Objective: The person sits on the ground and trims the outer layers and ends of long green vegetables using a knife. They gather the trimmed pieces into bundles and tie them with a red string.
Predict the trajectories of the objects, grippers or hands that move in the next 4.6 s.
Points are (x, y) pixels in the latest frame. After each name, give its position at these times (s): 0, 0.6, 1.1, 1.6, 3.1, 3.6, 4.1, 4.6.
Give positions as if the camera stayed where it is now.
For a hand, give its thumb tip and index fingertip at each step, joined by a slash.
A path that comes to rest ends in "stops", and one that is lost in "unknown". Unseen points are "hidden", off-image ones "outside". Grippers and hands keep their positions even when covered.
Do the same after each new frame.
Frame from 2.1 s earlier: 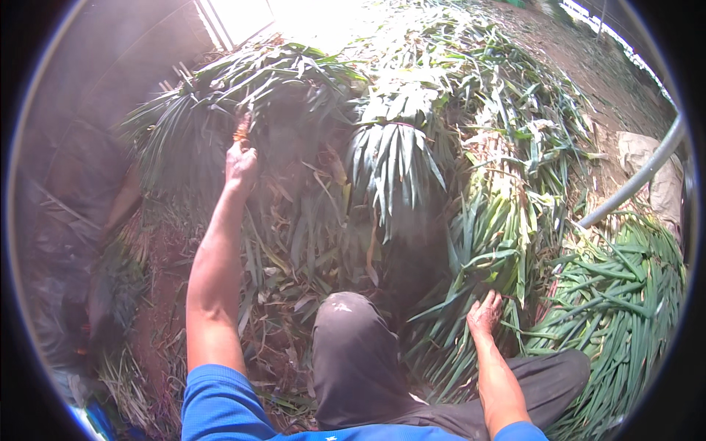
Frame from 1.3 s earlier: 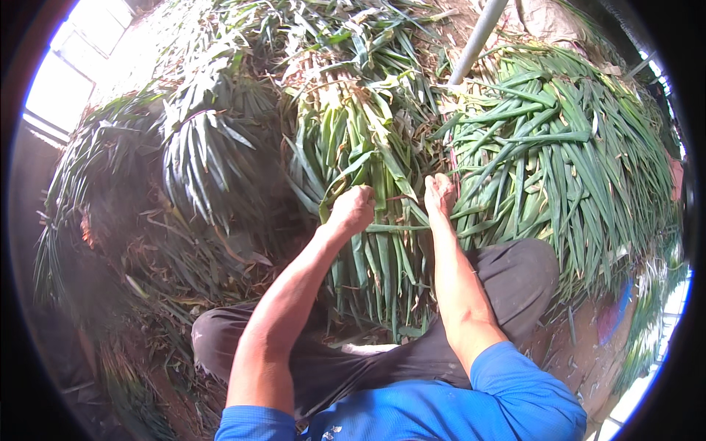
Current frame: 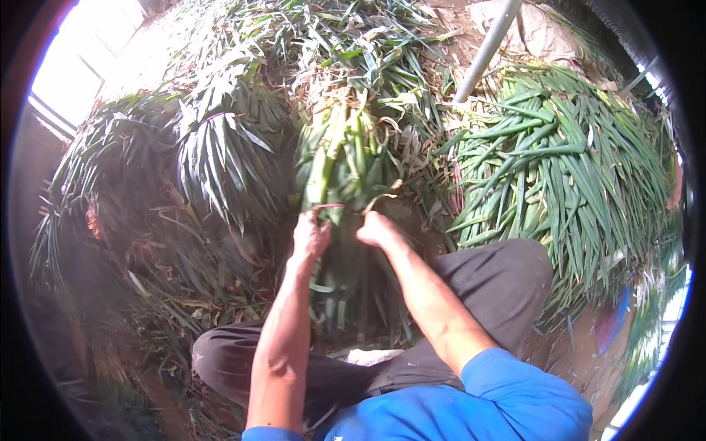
bundle of green onions: (347, 187) (363, 177) (369, 170) (379, 189) (346, 144) (163, 103) (217, 140) (217, 144)
red string: (328, 206) hidden hidden hidden hidden hidden (174, 185) (171, 172)
left hand: (328, 216)/(322, 207) (404, 227)/(407, 229) (405, 241)/(411, 247) (363, 247)/(366, 248) (345, 239)/(358, 245) (155, 51)/(153, 67) (210, 261)/(208, 250) (156, 185)/(137, 186)
right hand: (363, 232)/(368, 226) (363, 105)/(361, 107) (349, 99)/(354, 93) (378, 102)/(382, 107) (380, 37)/(388, 43) outside (203, 154)/(218, 136) (199, 138)/(207, 137)

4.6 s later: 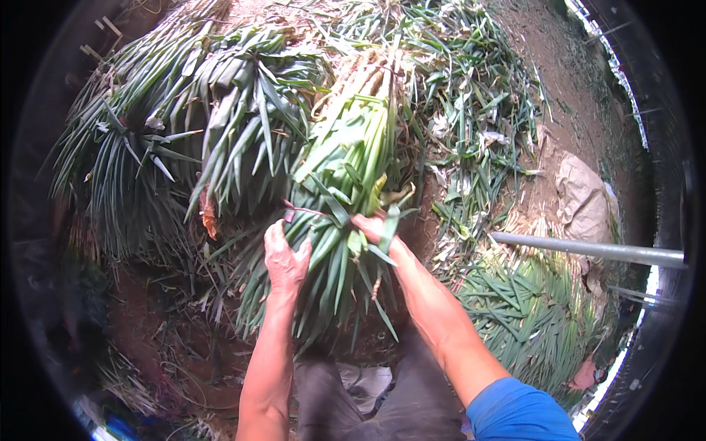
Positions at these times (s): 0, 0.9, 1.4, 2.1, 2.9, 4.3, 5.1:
long knife with orange-wrapped handle: (207, 212) (207, 212) (207, 212) (207, 212) (207, 212) (189, 156) (326, 233)
bundle of green onions: (342, 182) (345, 183) (343, 185) (328, 183) (331, 181) (332, 202) (332, 202)
red string: (309, 212) (314, 236) (312, 237) (308, 238) stops
left hand: (307, 242)/(280, 221) (337, 140)/(319, 145) (344, 126)/(332, 135) (345, 136)/(337, 133) (346, 185)/(330, 165) (195, 175)/(190, 180) (356, 334)/(342, 325)
right hand: (354, 214)/(354, 204) (389, 185)/(388, 178) (395, 182)/(387, 181) (378, 192)/(365, 191) (329, 170)/(337, 140) (327, 183)/(331, 154) (339, 294)/(336, 299)

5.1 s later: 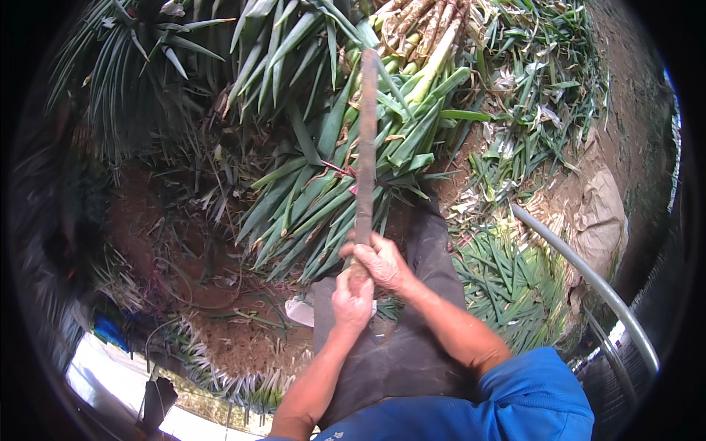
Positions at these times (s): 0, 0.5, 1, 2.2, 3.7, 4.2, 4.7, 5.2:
long knife with orange-wrapped handle: (366, 165) (379, 159) (372, 206) (425, 98) (509, 267) (497, 272) (451, 255) (392, 258)
red string: (340, 171) (343, 168) (348, 167) (372, 84) (486, 297) (430, 342) (223, 308) hidden
left hand: (366, 280)/(354, 267) (359, 184)/(354, 173) (342, 155)/(333, 166) (355, 123)/(361, 148) (428, 390)/(408, 388) (394, 366)/(383, 367) (165, 353)/(160, 350) (365, 330)/(364, 317)
right hand: (362, 236)/(356, 239) (364, 213)/(362, 227) (360, 253)/(359, 269) (405, 127)/(394, 138) (460, 329)/(458, 321) (472, 297)/(470, 282) (426, 294)/(429, 277) (377, 297)/(367, 295)

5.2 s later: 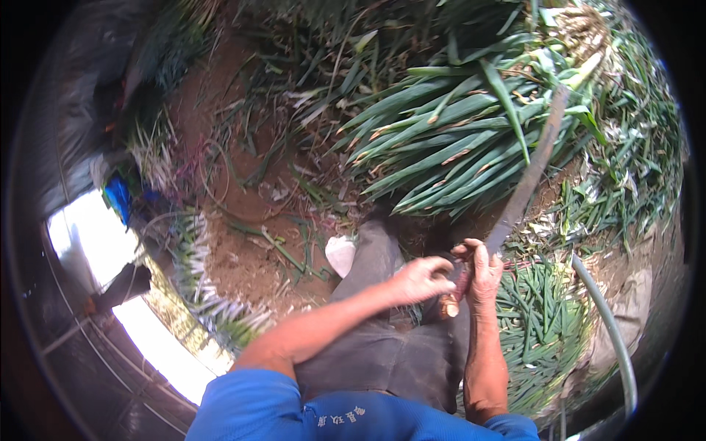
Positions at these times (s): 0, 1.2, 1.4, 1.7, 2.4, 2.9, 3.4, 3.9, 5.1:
long knife with orange-wrapped handle: (516, 204) outside outside outside stops
left hand: (444, 283)/(445, 269) outside outside (353, 2)/(347, 6) (393, 234)/(396, 211) (407, 218)/(415, 198) (419, 222)/(429, 210) (355, 201)/(357, 196) (352, 57)/(351, 52)
right hand: (478, 246)/(465, 242) (436, 272)/(429, 273) (435, 263)/(429, 262) (430, 271)/(422, 271) (470, 272)/(463, 278) (495, 282)/(493, 276) (490, 287)/(488, 282) (499, 270)/(499, 268) (469, 261)/(470, 260)

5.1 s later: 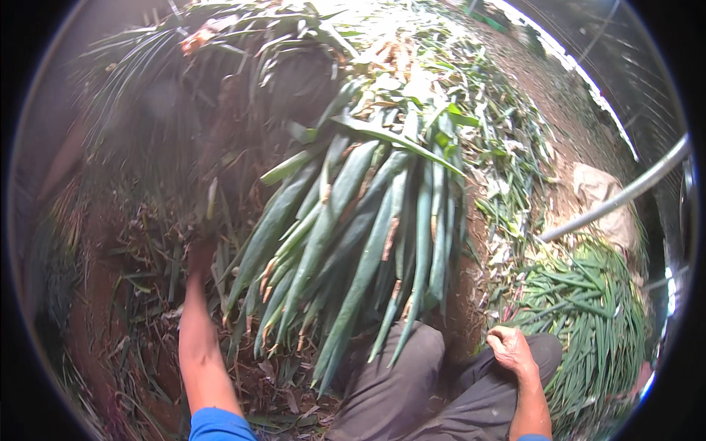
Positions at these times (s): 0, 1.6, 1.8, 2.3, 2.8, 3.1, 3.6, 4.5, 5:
air blow gun with hose: hidden (564, 316) (562, 303) (524, 245) (472, 221) (494, 190) (548, 192) (557, 225) (529, 245)
single green onion: hidden hidden hidden hidden hidden hidden hidden (418, 116) (487, 208)
left hand: (209, 245)/(206, 240) (527, 379)/(512, 387) (522, 368)/(502, 379) (497, 313)/(480, 333) (469, 292)/(454, 308) (481, 265)/(469, 281) (532, 266)/(522, 263) (415, 122)/(406, 124) (473, 228)/(468, 223)
right hand: (490, 337)/(488, 337) (532, 374)/(516, 369) (571, 366)/(563, 362) (449, 401)/(445, 407) (468, 360)/(465, 368) (483, 324)/(481, 331) (553, 203)/(537, 201) (552, 231)/(540, 225) (525, 252)/(516, 244)

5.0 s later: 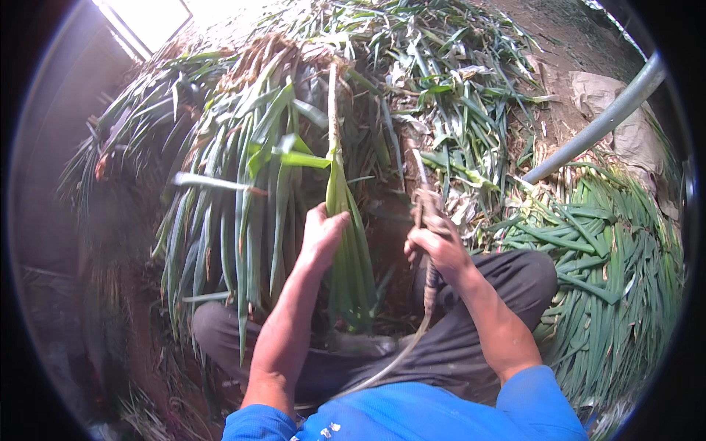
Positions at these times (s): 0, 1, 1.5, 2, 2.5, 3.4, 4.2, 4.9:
air blow gun with hose: (428, 220) (347, 226) (331, 180) (338, 177) (380, 252) (399, 217) (354, 231) (339, 208)
single green onion: (338, 193) (343, 234) (335, 232) (334, 229) (357, 225) (399, 206) stops
single green onion: hidden hidden hidden hidden hidden (277, 113) (316, 222) (315, 225)
left hand: (348, 213)/(347, 207) (337, 253)/(337, 246) (336, 264)/(338, 256) (337, 258)/(340, 251) (361, 247)/(361, 241) (297, 115)/(288, 120) (334, 259)/(330, 244) (336, 262)/(330, 247)
right hand: (414, 234)/(409, 222) (342, 236)/(357, 226) (337, 195)/(341, 185) (344, 185)/(351, 183) (380, 265)/(389, 252) (395, 233)/(399, 221) (358, 250)/(362, 239) (330, 216)/(342, 208)

